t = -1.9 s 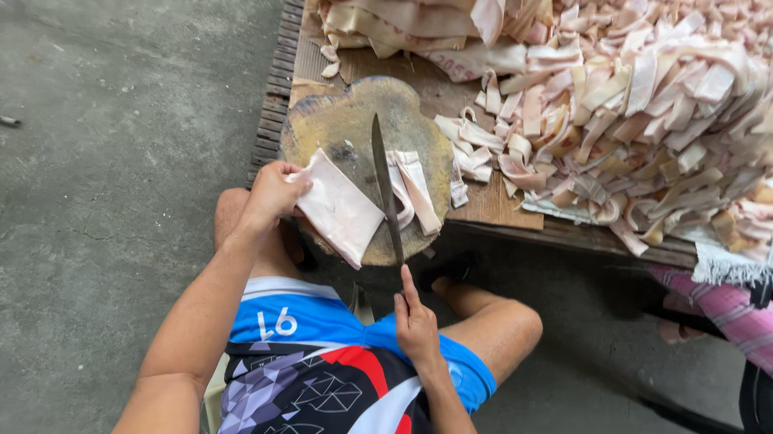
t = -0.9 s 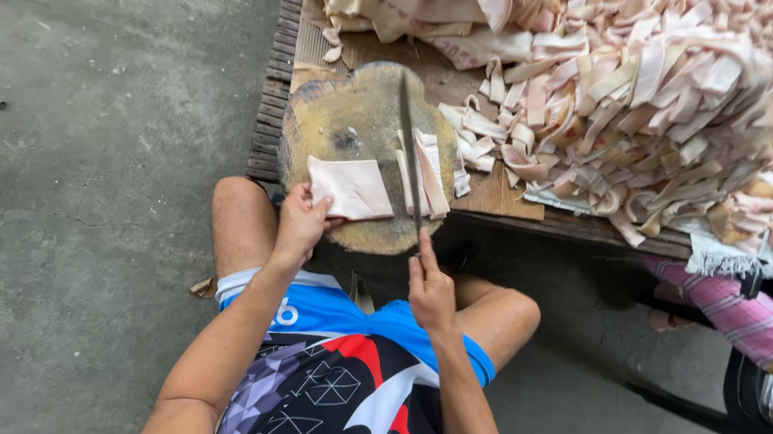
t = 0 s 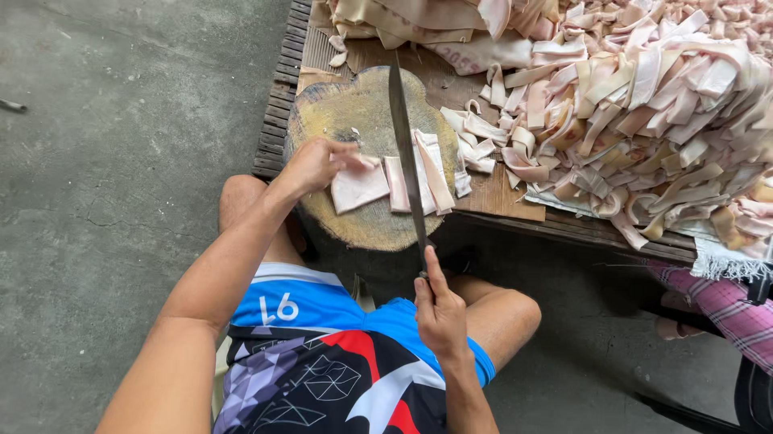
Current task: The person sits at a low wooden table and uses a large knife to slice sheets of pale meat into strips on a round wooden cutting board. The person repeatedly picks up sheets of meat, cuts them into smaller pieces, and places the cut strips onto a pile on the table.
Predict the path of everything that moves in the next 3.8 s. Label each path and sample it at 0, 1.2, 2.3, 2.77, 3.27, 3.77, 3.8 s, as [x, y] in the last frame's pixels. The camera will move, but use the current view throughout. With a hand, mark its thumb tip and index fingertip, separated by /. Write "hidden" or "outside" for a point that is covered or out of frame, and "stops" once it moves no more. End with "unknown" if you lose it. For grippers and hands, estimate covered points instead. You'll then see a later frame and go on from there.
large knife: [408, 175] [366, 193] [507, 216] [509, 204] [565, 211] [534, 206] [534, 206]
small pale meat sheet: [359, 184] [362, 176] [421, 199] [398, 208] [547, 147] hidden hidden
left hand: [342, 163]/[352, 148] [290, 161]/[294, 147] [374, 205]/[459, 196] [403, 198]/[415, 186] [529, 32]/[581, 18] outside outside
right hand: [420, 282]/[432, 246] [388, 278]/[396, 243] [481, 289]/[501, 266] [478, 282]/[498, 260] [520, 277]/[538, 260] [500, 276]/[518, 256] [500, 277]/[518, 256]

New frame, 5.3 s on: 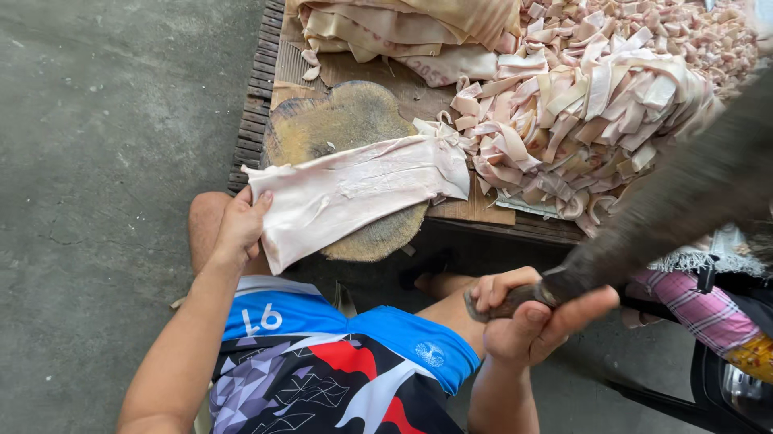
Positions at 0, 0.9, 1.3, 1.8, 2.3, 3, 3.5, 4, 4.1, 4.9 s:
large knife: [658, 217] [401, 192] [408, 222] [449, 185] [433, 180] [393, 191] [380, 191] [417, 172] [385, 182] [376, 197]
long wrinkled pale meat sheet: [356, 193] [363, 204] [361, 200] [337, 207] [330, 210] [334, 211] stops
left hand: [272, 193]/[276, 182] [271, 189]/[277, 179] [268, 189]/[275, 182] [275, 196]/[281, 183] [279, 194]/[286, 186] [282, 198]/[289, 187] [284, 198]/[290, 188] [307, 190]/[314, 181] stops
right hand: [527, 316]/[591, 290] [408, 275]/[417, 245] [422, 313]/[431, 280] [419, 285]/[439, 261] [431, 286]/[448, 251] [404, 283]/[412, 251] [386, 280]/[393, 251] [410, 280]/[426, 249] [390, 283]/[402, 253] [392, 288]/[400, 258]

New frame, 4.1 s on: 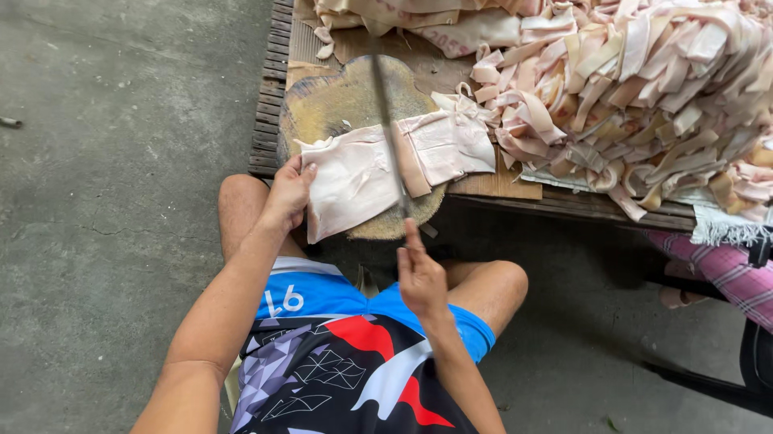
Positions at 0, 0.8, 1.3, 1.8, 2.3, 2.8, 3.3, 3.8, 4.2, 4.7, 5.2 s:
large knife: [390, 147] [384, 165] [367, 156] [392, 147] [390, 152] [501, 137] [372, 162] [585, 161] [365, 172] [365, 194] [484, 193]
long wrinkled pale meat sheet: [350, 181] [346, 181] [344, 182] [350, 179] [362, 176] [359, 175] [345, 177] [342, 174] [351, 172] [384, 162] [413, 177]
left hand: [316, 166]/[322, 157] [314, 164]/[319, 151] [319, 156]/[322, 155] [314, 158]/[317, 157] [330, 156]/[329, 149] [328, 154]/[327, 156] [319, 152]/[319, 156] [273, 165]/[279, 162] [335, 160]/[329, 156] [306, 129]/[320, 128] [355, 231]/[428, 177]
right hand: [402, 252]/[412, 220] [405, 257]/[412, 227] [382, 249]/[390, 216] [396, 261]/[402, 242] [401, 256]/[412, 224] [462, 298]/[494, 271] [392, 248]/[399, 217] [415, 280]/[441, 258] [378, 250]/[389, 216] [386, 296]/[395, 258] [465, 270]/[458, 258]

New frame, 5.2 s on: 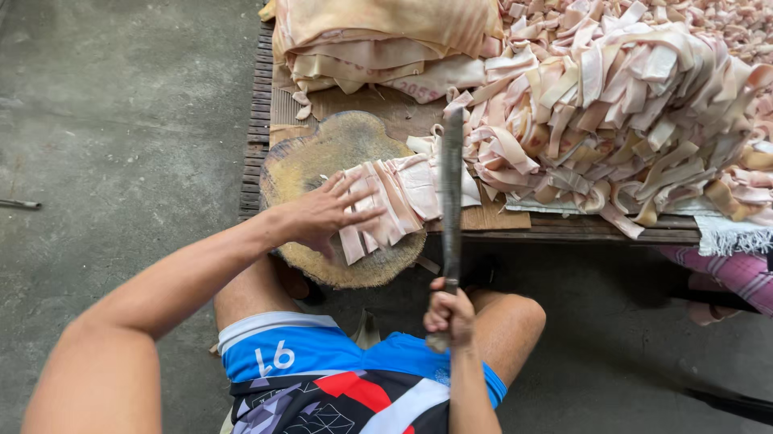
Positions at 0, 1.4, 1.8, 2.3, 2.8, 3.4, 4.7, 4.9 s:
large knife: [452, 217] [497, 207] [477, 201] [437, 219] [439, 238] [440, 207] [369, 191] [361, 190]
long wrinkled pale meat sheet: [372, 211] [389, 211] [391, 213] [414, 132] [468, 69] hidden hidden hidden
short pale meat piece: [432, 184] [432, 184] [432, 184] [432, 184] [432, 184] [431, 189] [328, 218] [324, 211]
left hand: [326, 269]/[389, 209] [368, 224]/[383, 202] [369, 222]/[378, 203] [398, 170]/[407, 150] [476, 117]/[462, 67] [441, 218]/[440, 198] [286, 213]/[291, 208] [276, 210]/[280, 198]
right hand: [442, 295]/[435, 284] [467, 280]/[464, 273] [453, 272]/[448, 265] [417, 273]/[419, 271] [421, 268]/[426, 265] [421, 266]/[423, 264] [395, 291]/[405, 258] [384, 277]/[390, 244]

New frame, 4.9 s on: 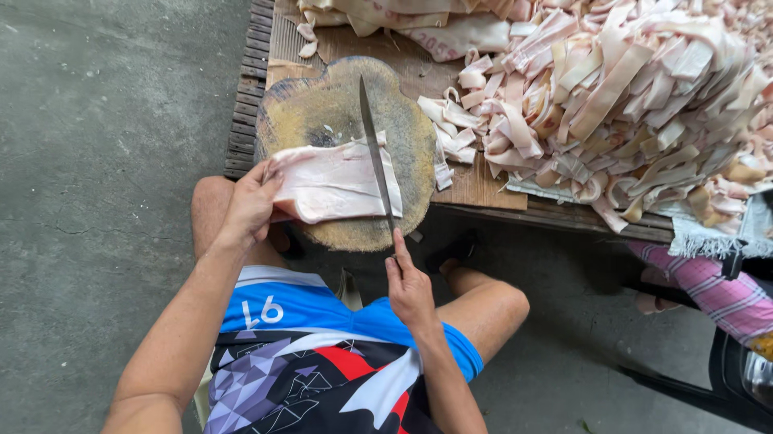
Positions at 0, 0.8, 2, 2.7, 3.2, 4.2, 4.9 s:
large knife: [378, 166] [405, 171] [399, 157] [404, 152] [501, 157] [339, 167] [348, 169]
short pale meat piece: [335, 183] [330, 187] [338, 189] [334, 194] [326, 196] [325, 196] [316, 199]
left hand: [281, 174]/[287, 162] [287, 179]/[294, 166] [305, 210]/[312, 170] [293, 193]/[291, 176] [295, 194]/[292, 178] [304, 184]/[304, 186] [297, 181]/[299, 185]
right hand: [390, 261]/[401, 228] [407, 265]/[419, 234] [402, 270]/[417, 237] [394, 278]/[402, 251] [445, 324]/[476, 303] [366, 273]/[373, 238] [377, 270]/[384, 233]

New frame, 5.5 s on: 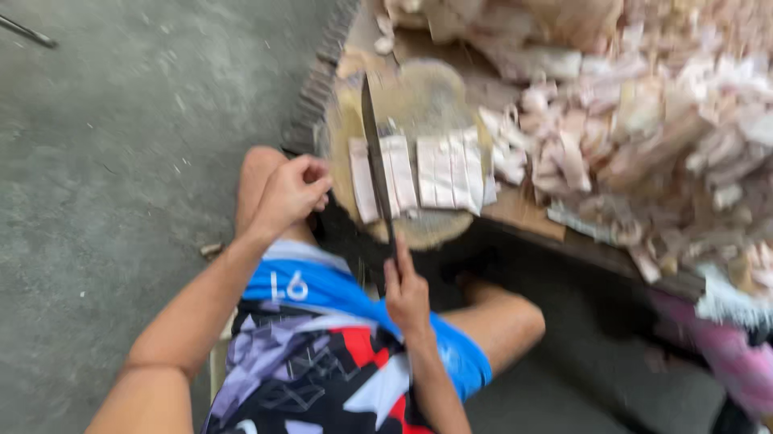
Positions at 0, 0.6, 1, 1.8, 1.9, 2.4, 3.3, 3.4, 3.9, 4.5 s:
large knife: [378, 171] [545, 231] [548, 235] [511, 227] [509, 223] [501, 213] [531, 205] [529, 204] [442, 165] [443, 171]
short pale meat piece: [380, 177] [457, 179] [438, 183] outside outside hidden hidden hidden hidden hidden
long smooth pinkish meat sheet: hidden hidden hidden hidden hidden hidden [455, 175] [432, 176] [404, 176] [401, 180]
left hand: [325, 183]/[325, 170] [432, 190]/[489, 194] [421, 176]/[443, 174] [765, 153]/[771, 155] [658, 143]/[662, 139] outside [377, 169]/[398, 173] [348, 177]/[359, 174] [331, 157]/[318, 142] [312, 141]/[322, 136]
right hand: [386, 270]/[398, 239] [504, 286]/[522, 269] [510, 288]/[523, 272] [494, 277]/[506, 256] [488, 273]/[502, 253] [480, 263]/[496, 246] [490, 269]/[512, 252] [488, 270]/[510, 251] [437, 249]/[453, 218] [441, 259]/[455, 232]

